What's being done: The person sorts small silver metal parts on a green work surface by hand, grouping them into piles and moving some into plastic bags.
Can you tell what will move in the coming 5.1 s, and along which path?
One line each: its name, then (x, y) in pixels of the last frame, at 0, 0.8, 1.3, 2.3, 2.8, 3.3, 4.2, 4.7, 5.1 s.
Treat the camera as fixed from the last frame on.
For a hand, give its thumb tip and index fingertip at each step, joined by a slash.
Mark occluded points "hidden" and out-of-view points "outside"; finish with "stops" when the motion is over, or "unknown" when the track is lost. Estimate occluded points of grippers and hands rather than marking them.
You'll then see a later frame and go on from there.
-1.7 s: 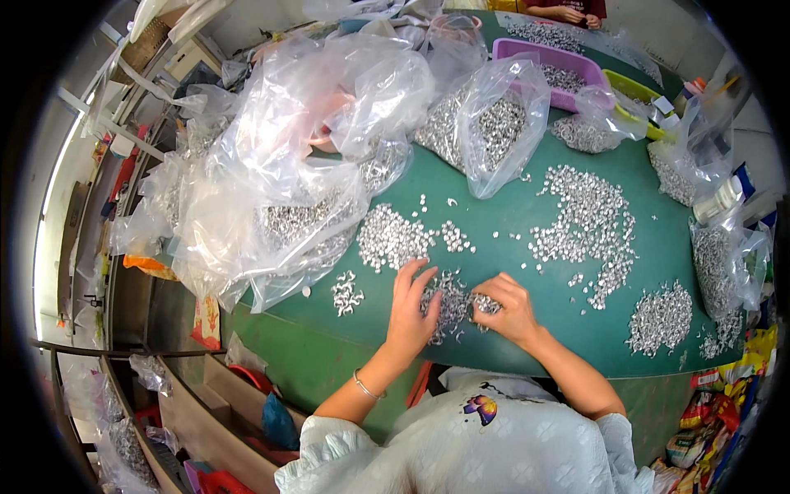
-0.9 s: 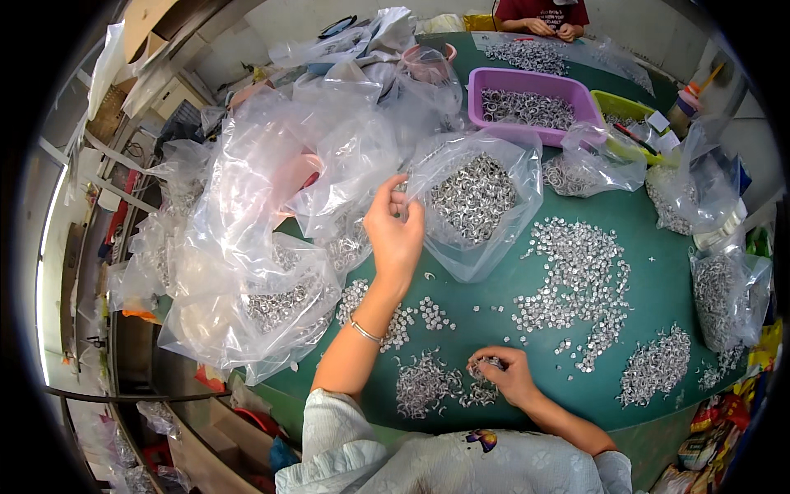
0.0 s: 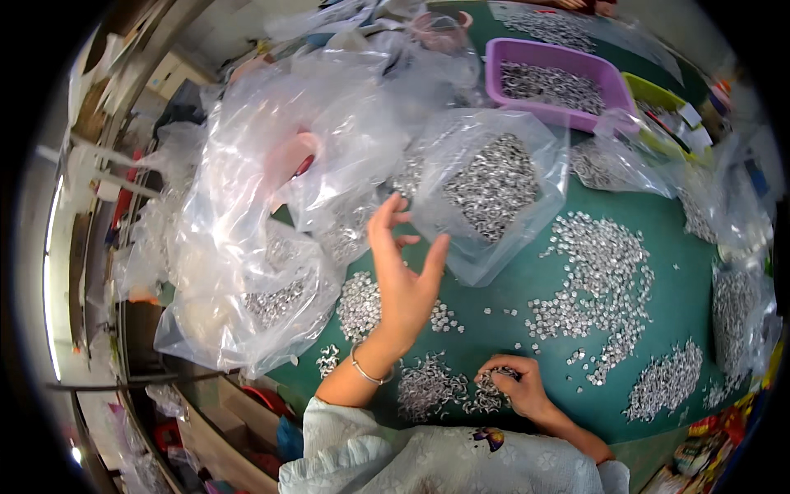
handful of curved silver metal parts: (504, 374) (523, 372) (524, 375) (520, 377) (542, 181) hidden hidden hidden hidden
pile of curved silver metal parts: (427, 388) (427, 388) (427, 388) (427, 388) (427, 388) (427, 388) (447, 387) (445, 383) (443, 379)
left hand: (449, 238)/(405, 190) (307, 317)/(303, 319) (296, 312)/(293, 296) (270, 315)/(260, 303) (322, 345)/(317, 328) (427, 395)/(409, 361) (459, 428)/(437, 360) (455, 397)/(427, 359) (444, 384)/(419, 358)
right hand: (491, 374)/(481, 370) (529, 352)/(515, 353) (532, 353)/(518, 353) (528, 351)/(516, 354) (544, 143)/(526, 145) (508, 240)/(505, 206) (460, 423)/(442, 362) (452, 402)/(434, 366) (455, 409)/(432, 377)

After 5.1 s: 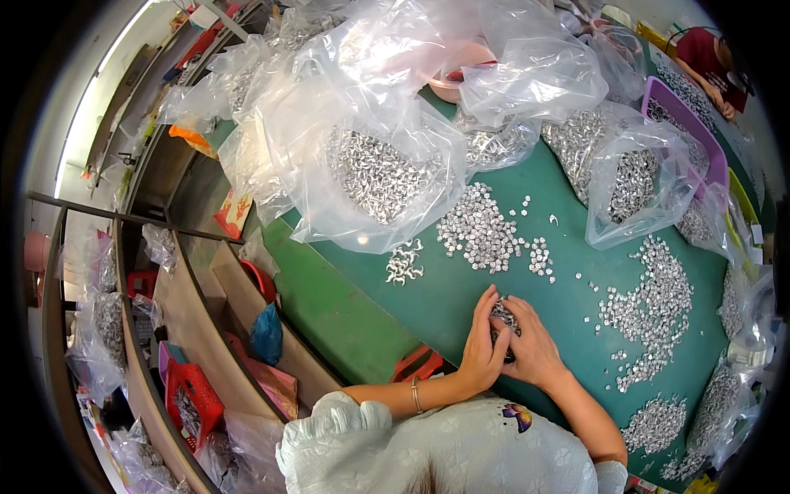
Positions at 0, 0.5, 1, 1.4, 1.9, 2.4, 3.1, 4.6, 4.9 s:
pile of curved silver metal parts: (504, 324) (508, 325) (509, 326) (513, 335) (515, 339) (515, 339) (515, 339) (538, 346) (528, 342)
handful of curved silver metal parts: hidden hidden hidden (544, 326) (556, 323) (553, 329) (636, 243) hidden hidden
left hand: (505, 328)/(494, 293) (510, 325)/(506, 292) (505, 329)/(506, 302) (500, 327)/(501, 303) (375, 195)/(372, 190) (385, 192)/(379, 192) (634, 176)/(639, 168) (531, 367)/(553, 326) (521, 362)/(530, 312)
right hand: (493, 361)/(493, 318) (500, 344)/(503, 311) (507, 337)/(511, 319) (529, 323)/(536, 311) (555, 311)/(557, 302) (554, 317)/(555, 307) (650, 211)/(637, 209) (575, 318)/(578, 317) (532, 358)/(543, 331)

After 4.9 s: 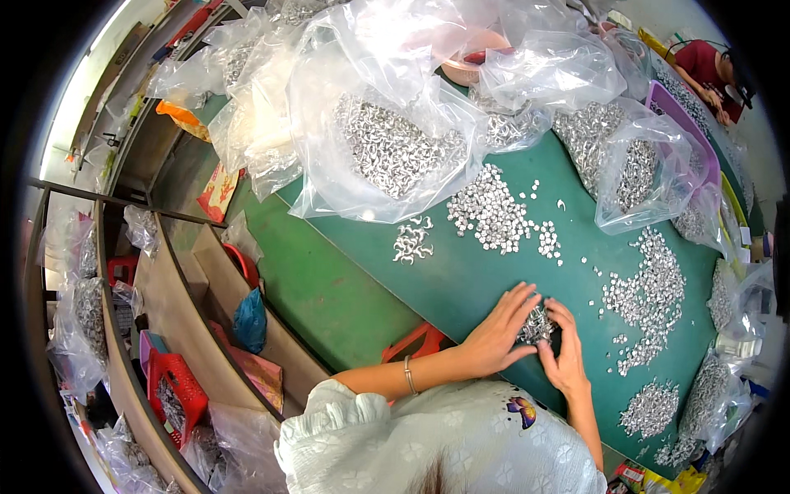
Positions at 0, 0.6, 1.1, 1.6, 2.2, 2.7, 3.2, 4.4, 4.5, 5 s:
pile of curved silver metal parts: (535, 326) (509, 324) (517, 321) (582, 295) hidden hidden hidden hidden hidden hidden
left hand: (527, 346)/(538, 295) (487, 326)/(496, 289) (494, 325)/(511, 302) (493, 320)/(507, 314) (532, 347)/(549, 323) (485, 380)/(494, 378) (501, 376)/(513, 367) (517, 308)/(526, 303) (517, 305)/(524, 301) (510, 301)/(525, 291)
right hand: (538, 342)/(549, 315) (497, 338)/(502, 315) (504, 326)/(510, 318) (588, 261)/(580, 268) (636, 212)/(636, 197) (512, 346)/(526, 310) (537, 341)/(545, 332) (550, 318)/(549, 312) (564, 311)/(562, 306) (650, 195)/(650, 187)

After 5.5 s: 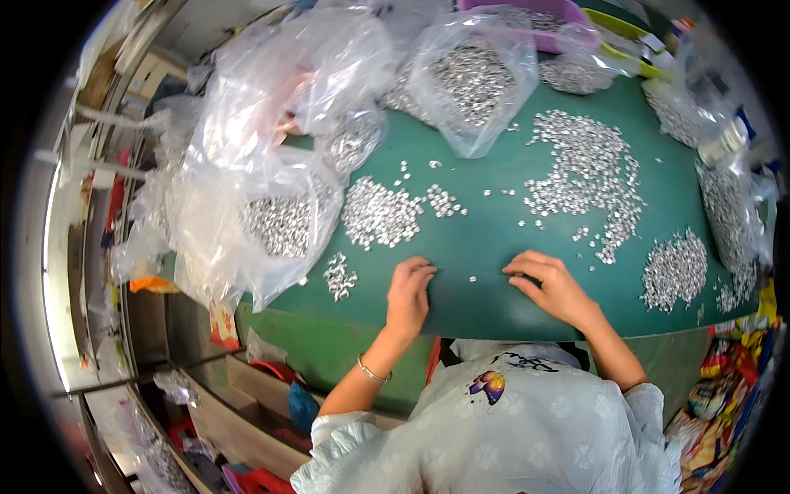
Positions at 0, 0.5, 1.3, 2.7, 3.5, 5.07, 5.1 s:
left hand: (425, 274)/(428, 267) (453, 99)/(461, 85) (435, 235)/(435, 233) (524, 269)/(546, 246) (542, 246)/(551, 227) (550, 299)/(558, 287) (548, 299)/(556, 288)
right hand: (512, 281)/(508, 271) (535, 294)/(532, 286) (612, 299)/(617, 289) (564, 280)/(565, 250) (575, 220)/(576, 209) (575, 221)/(578, 219) (576, 220)/(578, 218)

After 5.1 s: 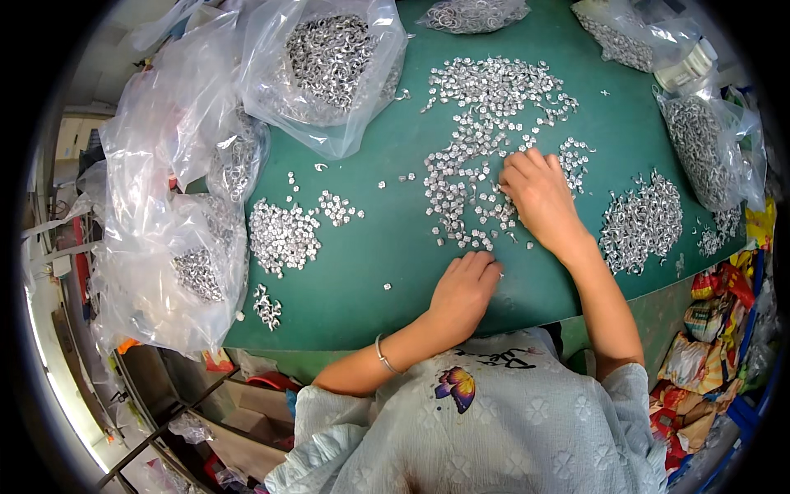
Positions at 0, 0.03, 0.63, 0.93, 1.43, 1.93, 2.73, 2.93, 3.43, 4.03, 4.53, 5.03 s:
left hand: (491, 282)/(497, 268) (488, 282)/(495, 269) (467, 261)/(471, 246) (454, 237)/(457, 222) (467, 251)/(468, 243) (448, 228)/(446, 214) (447, 260)/(444, 253) (429, 257)/(425, 250) (397, 262)/(396, 245) (364, 268)/(362, 257) (396, 283)/(394, 268) (479, 292)/(480, 282)
right hand: (507, 187)/(509, 184) (506, 186)/(509, 183) (516, 249)/(523, 240) (510, 267)/(512, 259) (504, 195)/(505, 193) (475, 213)/(471, 206) (497, 264)/(501, 258) (463, 204)/(468, 197) (454, 189)/(447, 179) (509, 198)/(506, 194) (506, 266)/(501, 253) (507, 281)/(492, 259)

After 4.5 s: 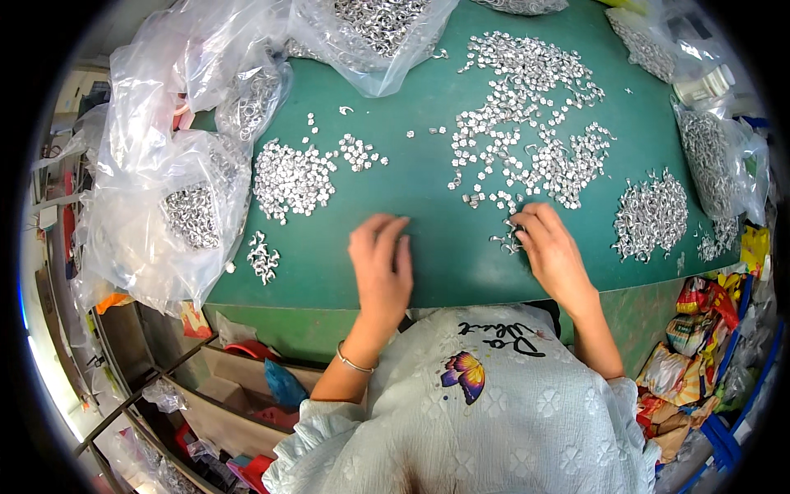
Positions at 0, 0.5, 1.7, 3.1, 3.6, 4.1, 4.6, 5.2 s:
pile of flat silver metal pieces: (527, 119) (527, 119) (527, 119) (523, 117) (509, 131) (510, 139) (506, 144) (514, 153)
left hand: (409, 242)/(410, 224) (492, 261)/(495, 249) (336, 258)/(334, 245) (496, 89)/(493, 61) (498, 102)/(509, 78) (471, 172)/(496, 156) (500, 170)/(514, 146) (488, 157)/(507, 134)
right hand: (522, 235)/(519, 221) (522, 251)/(511, 226) (585, 231)/(596, 226) (521, 133)/(525, 109) (508, 114)/(515, 79) (530, 202)/(522, 185) (530, 105)/(530, 100) (531, 182)/(534, 174)

